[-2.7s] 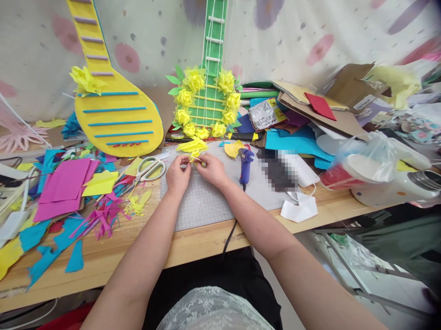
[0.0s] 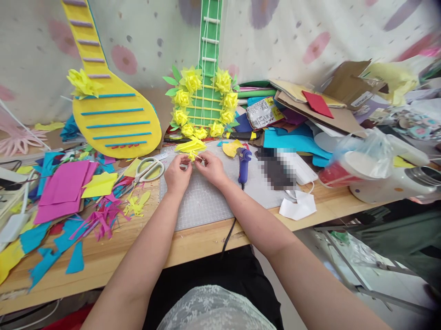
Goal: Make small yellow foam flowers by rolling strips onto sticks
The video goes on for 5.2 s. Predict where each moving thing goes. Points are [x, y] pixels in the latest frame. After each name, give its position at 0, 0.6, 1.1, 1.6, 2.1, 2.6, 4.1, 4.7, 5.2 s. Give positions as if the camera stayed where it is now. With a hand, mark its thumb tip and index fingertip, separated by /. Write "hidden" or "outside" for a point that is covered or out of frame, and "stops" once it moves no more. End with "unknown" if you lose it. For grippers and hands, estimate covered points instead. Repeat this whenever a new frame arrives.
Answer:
yellow foam flower with thin white stem: [192, 156] [193, 157] [192, 157] [190, 157] [191, 158] [191, 161] [194, 154] [203, 172] [203, 174]
left hand: [189, 164]/[189, 156] [191, 164]/[191, 157] [189, 163]/[187, 157] [190, 163]/[184, 154] [189, 164]/[186, 153] [186, 163]/[180, 153] [184, 158]/[182, 155] [194, 164]/[194, 161] [197, 167]/[199, 165]
right hand: [196, 161]/[195, 162] [196, 162]/[195, 161] [196, 162]/[195, 163] [194, 164]/[193, 164] [196, 163]/[195, 162] [200, 157]/[201, 153] [203, 150]/[205, 142] [196, 159]/[197, 159] [195, 164]/[199, 164]

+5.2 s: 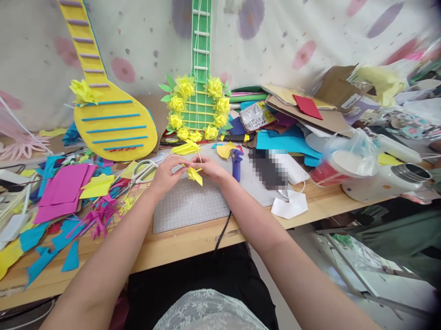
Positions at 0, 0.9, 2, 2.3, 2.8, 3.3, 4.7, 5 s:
yellow foam flower with thin white stem: [195, 174] [195, 174] [196, 163] [197, 163] [192, 162] [188, 157] [188, 154] [186, 152]
left hand: [189, 167]/[191, 165] [187, 166]/[189, 161] [188, 159]/[182, 155] [190, 159]/[182, 155] [187, 163]/[178, 157] [182, 160]/[172, 154] [187, 160]/[177, 159] [185, 160]/[175, 160]
right hand: [187, 165]/[192, 165] [186, 169]/[189, 167] [194, 164]/[198, 162] [194, 163]/[198, 162] [191, 161]/[195, 160] [195, 148]/[195, 153] [190, 156]/[192, 153] [190, 155]/[193, 149]

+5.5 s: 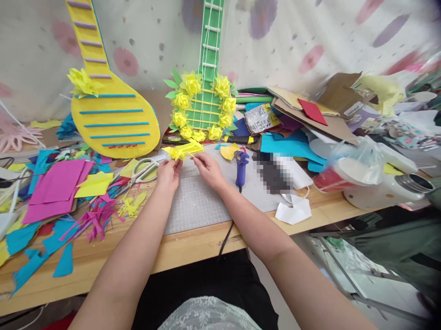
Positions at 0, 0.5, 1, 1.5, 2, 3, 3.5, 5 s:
yellow foam flower with thin white stem: [178, 153] [176, 155] [179, 153] [186, 154] [192, 159] [193, 155] [193, 156] [186, 153]
left hand: [178, 159]/[170, 158] [182, 160]/[176, 157] [182, 159]/[171, 158] [186, 159]/[177, 157] [191, 164]/[182, 156] [191, 163]/[181, 158] [188, 162]/[180, 161] [181, 158]/[169, 161]
right hand: [194, 159]/[191, 160] [192, 164]/[189, 164] [193, 162]/[193, 162] [197, 159]/[198, 159] [198, 161]/[202, 156] [191, 165]/[190, 160] [191, 164]/[191, 160] [189, 161]/[198, 160]

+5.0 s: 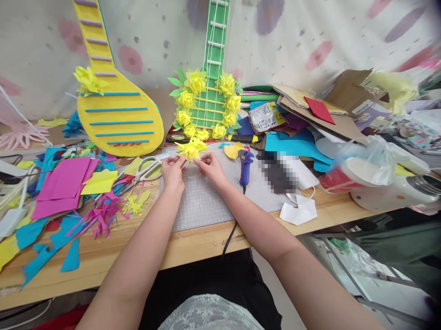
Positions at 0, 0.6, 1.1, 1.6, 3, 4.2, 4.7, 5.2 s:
left hand: [185, 156]/[173, 159] [191, 158]/[185, 161] [189, 157]/[182, 161] [195, 159]/[186, 162] [183, 156]/[172, 162] [188, 158]/[173, 159] stops
right hand: [193, 159]/[202, 159] [194, 160]/[203, 155] [198, 159]/[203, 152] [197, 160]/[205, 152] [195, 161]/[198, 163] [195, 162]/[197, 165] stops

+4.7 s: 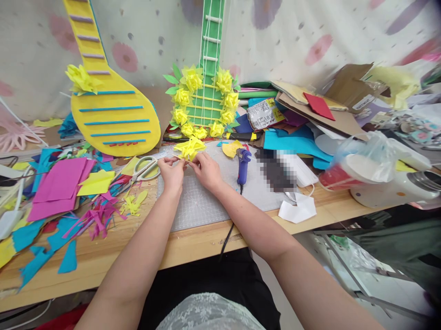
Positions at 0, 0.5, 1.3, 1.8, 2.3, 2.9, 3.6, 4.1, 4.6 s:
yellow foam flower with thin white stem: [188, 152] [188, 154] [186, 160] [188, 160] [189, 161] [188, 160] [188, 160] [189, 160] [187, 157]
left hand: [184, 159]/[169, 159] [185, 159]/[168, 161] [186, 157]/[171, 160] [187, 157]/[175, 154] [186, 160]/[184, 156] [189, 163]/[180, 158] [188, 162]/[175, 160] [189, 162]/[175, 161] [185, 159]/[171, 161]

